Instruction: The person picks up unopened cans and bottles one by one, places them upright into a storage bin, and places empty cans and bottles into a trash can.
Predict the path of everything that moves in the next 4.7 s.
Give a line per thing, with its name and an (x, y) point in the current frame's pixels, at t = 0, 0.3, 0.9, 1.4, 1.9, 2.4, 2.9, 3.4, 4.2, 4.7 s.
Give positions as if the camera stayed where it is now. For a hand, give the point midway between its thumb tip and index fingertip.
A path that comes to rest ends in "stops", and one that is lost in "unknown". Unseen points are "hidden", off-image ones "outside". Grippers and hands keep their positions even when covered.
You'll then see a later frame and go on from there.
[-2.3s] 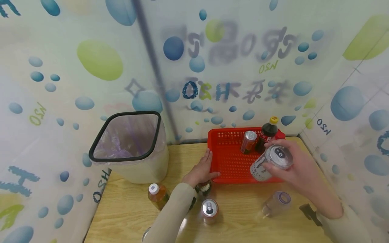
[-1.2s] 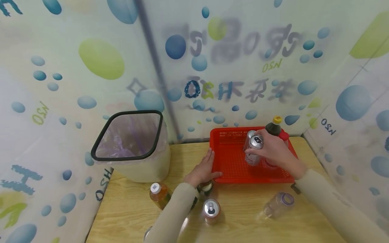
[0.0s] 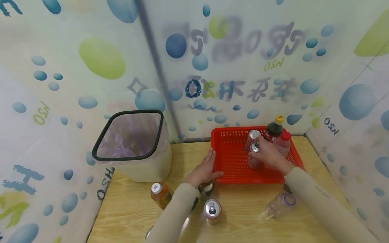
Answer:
left hand: (216, 162) (216, 162) (216, 162) (216, 162) (216, 162) (215, 151) (201, 147) (166, 156) (154, 186) (160, 188)
right hand: (249, 148) (250, 148) (248, 143) (253, 141) (268, 144) (269, 151) (243, 169) (220, 177) (218, 179) (223, 180)

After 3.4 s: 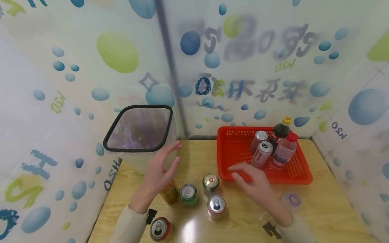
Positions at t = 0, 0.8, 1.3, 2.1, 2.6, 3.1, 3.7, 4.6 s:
amber drink bottle with white cap: (169, 194) (169, 194) (167, 188) (168, 188) (167, 184) (173, 175) (209, 154) (235, 139)
left hand: (177, 150) (162, 179) (166, 182) (171, 186) (170, 183) (177, 173) (213, 153) (237, 132)
right hand: (227, 173) (224, 175) (230, 177) (234, 178) (241, 182) (281, 173) (312, 157) (309, 161)

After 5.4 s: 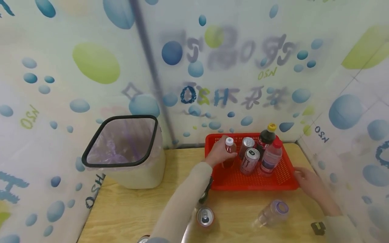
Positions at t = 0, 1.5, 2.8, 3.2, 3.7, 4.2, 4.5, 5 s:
left hand: (232, 147) (231, 146) (183, 171) (168, 183) (154, 184) (138, 189) (134, 194) (129, 217)

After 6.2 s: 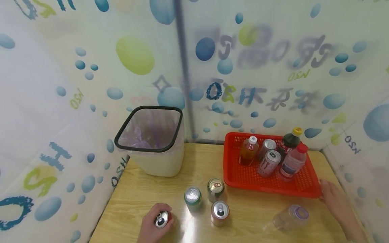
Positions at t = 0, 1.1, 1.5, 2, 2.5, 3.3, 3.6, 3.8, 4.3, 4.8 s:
open red and yellow can: (163, 219) (149, 146) (154, 123) (155, 124) (155, 126) (156, 128) (155, 130) hidden hidden hidden
left hand: (170, 215) (146, 138) (152, 113) (155, 114) (155, 116) (157, 118) (158, 119) (158, 119) (135, 114) (118, 119)

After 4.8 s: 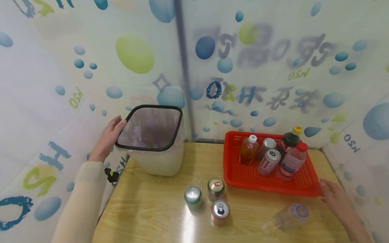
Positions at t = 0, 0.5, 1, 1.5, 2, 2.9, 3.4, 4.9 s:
white trash can with black rim: (153, 140) (165, 139) (171, 140) (171, 140) (171, 140) (171, 140) (171, 141) hidden
clear empty bottle with purple neck: (291, 216) (291, 216) (291, 216) (291, 216) (291, 216) (291, 214) (294, 210) (220, 141)
left hand: (118, 118) (135, 122) (140, 123) (144, 124) stops
right hand: (318, 181) (319, 182) (319, 182) (327, 183) (294, 202) (282, 207) (285, 203) (217, 136)

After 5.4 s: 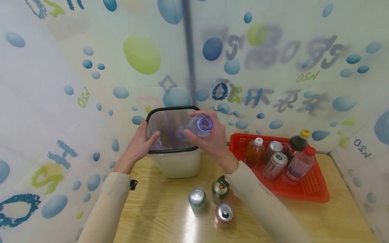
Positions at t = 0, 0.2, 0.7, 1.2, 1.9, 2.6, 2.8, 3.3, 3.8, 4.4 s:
clear empty bottle with purple neck: (194, 128) (189, 126) (182, 127) (179, 131) hidden hidden (185, 143) stops
right hand: (188, 122) (181, 120) (173, 124) (170, 128) (169, 127) (183, 126) (194, 135) (212, 177) (221, 200) (218, 212)

